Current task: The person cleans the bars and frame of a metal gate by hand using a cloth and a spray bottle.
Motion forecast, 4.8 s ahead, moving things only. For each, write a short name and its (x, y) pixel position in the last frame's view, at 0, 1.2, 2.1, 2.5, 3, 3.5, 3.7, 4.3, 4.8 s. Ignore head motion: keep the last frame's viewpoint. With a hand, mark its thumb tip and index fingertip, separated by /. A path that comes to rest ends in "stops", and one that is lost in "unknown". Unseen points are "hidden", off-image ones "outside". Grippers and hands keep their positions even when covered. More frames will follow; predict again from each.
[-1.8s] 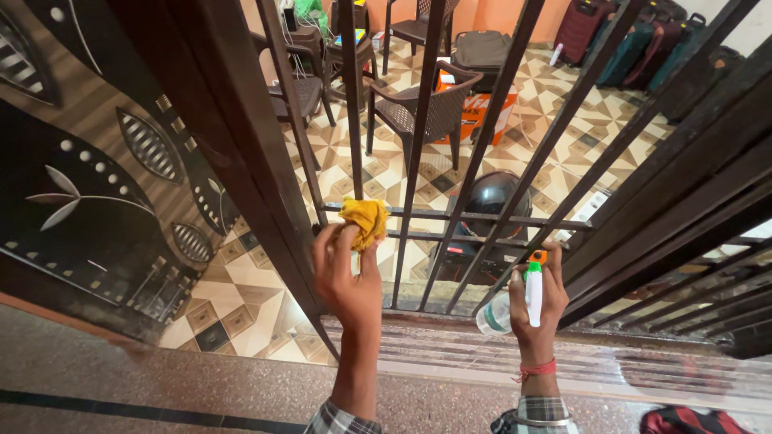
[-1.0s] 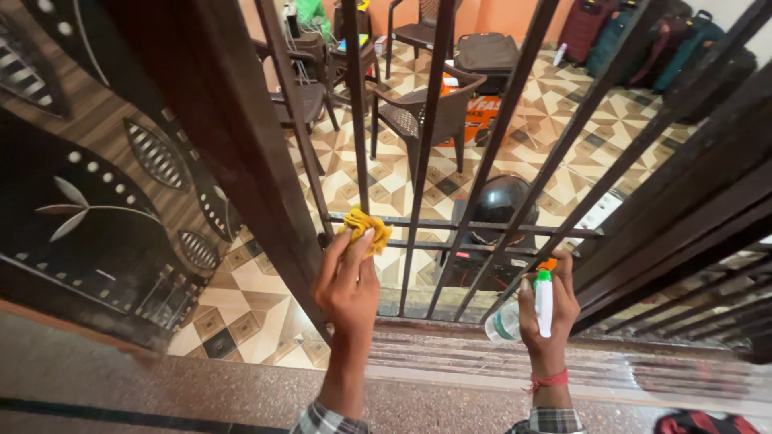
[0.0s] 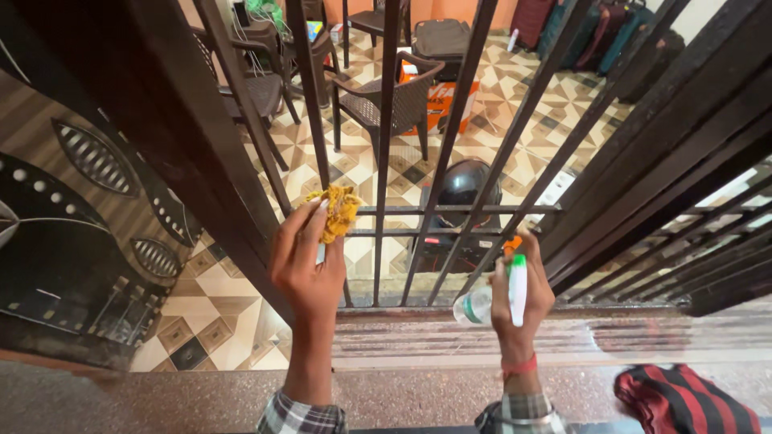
yellow cloth: (338, 210) (335, 194) (339, 206) (339, 176) (341, 210) (324, 155) (335, 201) (335, 176) (342, 170)
clear spray bottle with white and green nozzle: (495, 299) (469, 292) stops
left hand: (337, 228)/(324, 205) (333, 202)/(320, 186) (362, 230)/(354, 212) (334, 190)/(340, 177) (342, 223)/(348, 208) (319, 168)/(328, 153) (336, 206)/(342, 195) (341, 180)/(341, 173) (355, 165)/(351, 148)
right hand: (502, 266)/(503, 257) (469, 265)/(469, 251) stops

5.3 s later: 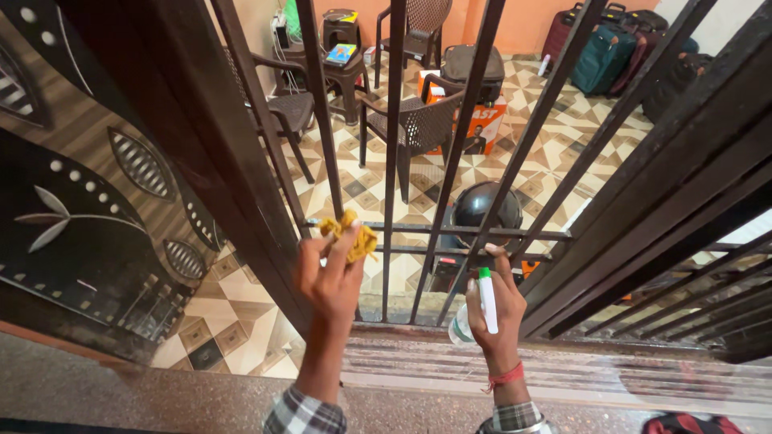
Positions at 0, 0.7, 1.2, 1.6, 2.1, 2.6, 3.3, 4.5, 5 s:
yellow cloth: (350, 237) (352, 250) (339, 216) (348, 263) (358, 279) (350, 239) (347, 230) (342, 244) (351, 282)
left hand: (363, 239)/(355, 224) (358, 262)/(353, 238) (343, 219)/(335, 207) (356, 272)/(350, 252) (364, 280)/(357, 265) (357, 243)/(347, 230) (351, 234)/(348, 225) (339, 252)/(346, 232) (354, 287)/(356, 268)

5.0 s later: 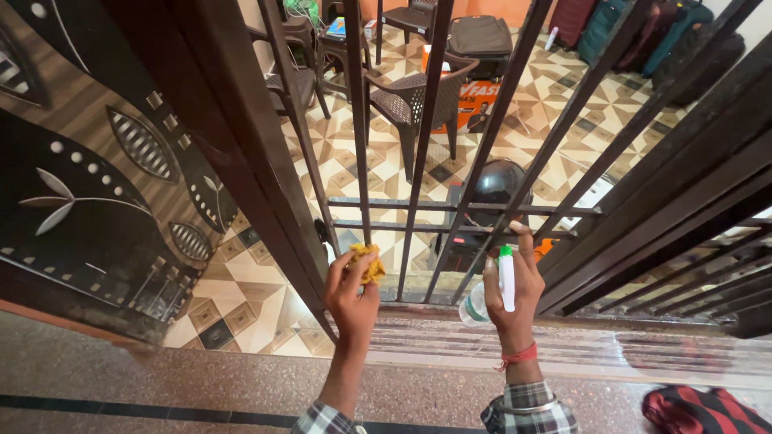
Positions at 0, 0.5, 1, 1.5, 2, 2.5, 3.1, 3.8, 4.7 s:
yellow cloth: (367, 263) (361, 242) (357, 214) (360, 248) (365, 280) (364, 251) (355, 225) (369, 240) (373, 240)
left hand: (369, 269)/(372, 249) (360, 249)/(367, 232) (353, 231)/(361, 208) (362, 251)/(366, 235) (368, 285)/(368, 267) (363, 254)/(368, 238) (353, 241)/(354, 227) (374, 240)/(367, 228) (380, 235)/(365, 224)

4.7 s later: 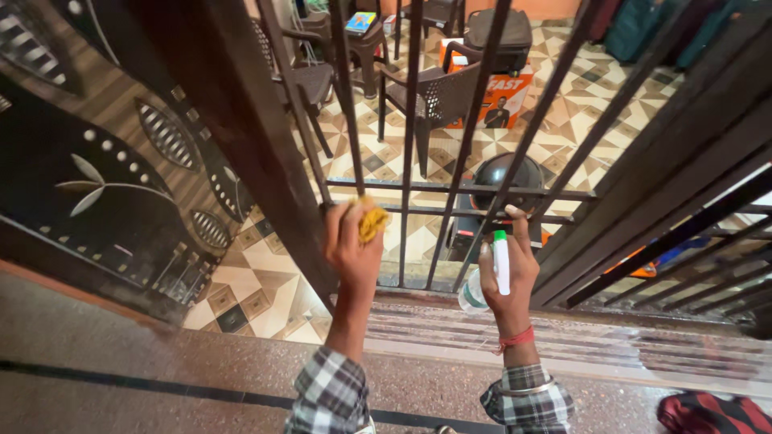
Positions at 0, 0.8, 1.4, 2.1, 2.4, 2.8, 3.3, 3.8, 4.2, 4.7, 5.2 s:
yellow cloth: (370, 221) (367, 236) (364, 193) (351, 173) (360, 237) (353, 171) (361, 234) (363, 248) (366, 227) (376, 251) (378, 241)
left hand: (378, 217)/(363, 204) (376, 228)/(366, 218) (373, 184)/(363, 172) (354, 184)/(349, 162) (366, 236)/(361, 220) (357, 175)/(350, 156) (366, 234)/(361, 216) (368, 252)/(358, 234) (374, 230)/(361, 210) (378, 254)/(372, 233) (386, 248)/(373, 222)

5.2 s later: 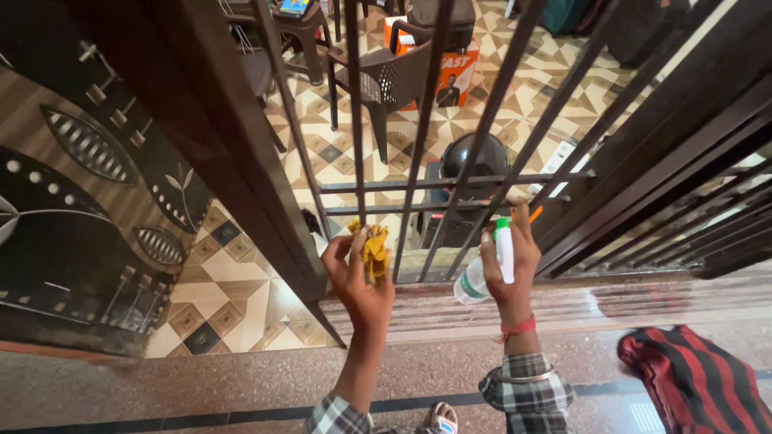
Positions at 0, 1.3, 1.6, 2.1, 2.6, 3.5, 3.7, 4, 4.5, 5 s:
yellow cloth: (373, 247) (402, 224) (399, 186) (398, 211) (408, 213) (403, 221) (405, 221) (405, 220) (400, 244) (361, 322)
clear spray bottle with white and green nozzle: (486, 271) (503, 262) (505, 260) (500, 259) (516, 261) (511, 257) (512, 273) (514, 277) (492, 314) (490, 299)
left hand: (381, 253)/(365, 229) (403, 235)/(407, 216) (389, 198)/(404, 173) (394, 215)/(389, 201) (405, 224)/(402, 202) (401, 228)/(396, 210) (404, 228)/(397, 209) (404, 228)/(397, 208) (397, 249)/(390, 231) (364, 333)/(356, 310)
right hand: (487, 235)/(489, 226) (494, 245)/(491, 231) (497, 245)/(493, 230) (494, 246)/(490, 233) (514, 226)/(508, 204) (553, 198)/(521, 192) (598, 223)/(526, 203) (579, 225)/(531, 202) (495, 259)/(484, 268) (490, 245)/(478, 258)

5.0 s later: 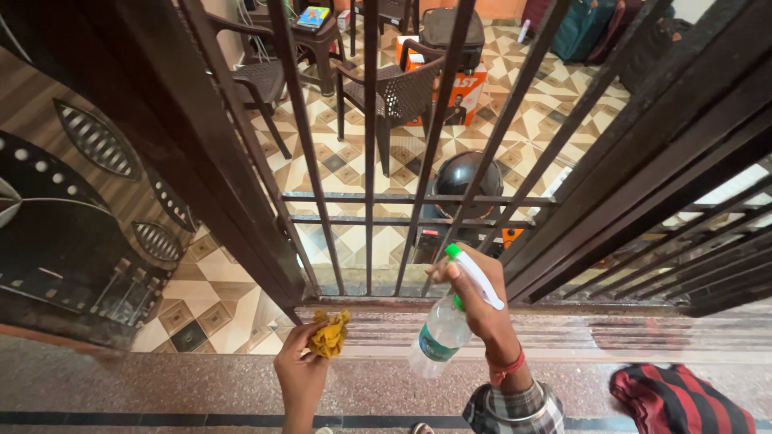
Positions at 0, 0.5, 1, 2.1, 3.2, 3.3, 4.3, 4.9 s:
yellow cloth: (328, 334) (340, 335) (321, 343) (352, 340) (487, 243) (488, 239) (493, 234) (454, 208)
clear spray bottle with white and green nozzle: (448, 321) (429, 328) (405, 327) (520, 345) (544, 338) (543, 339) (549, 323) (522, 304)
left hand: (330, 346)/(324, 322) (343, 343)/(337, 322) (325, 356)/(317, 333) (355, 350)/(351, 331) (480, 252)/(489, 232) (484, 245)/(490, 227) (482, 240)/(492, 224) (447, 214)/(450, 202)
right hand: (450, 266)/(442, 278) (425, 281)/(418, 289) (398, 276)/(391, 281) (561, 298)/(534, 298) (543, 300)/(533, 291) (541, 302)/(531, 295) (552, 292)/(541, 289) (496, 268)/(501, 264)

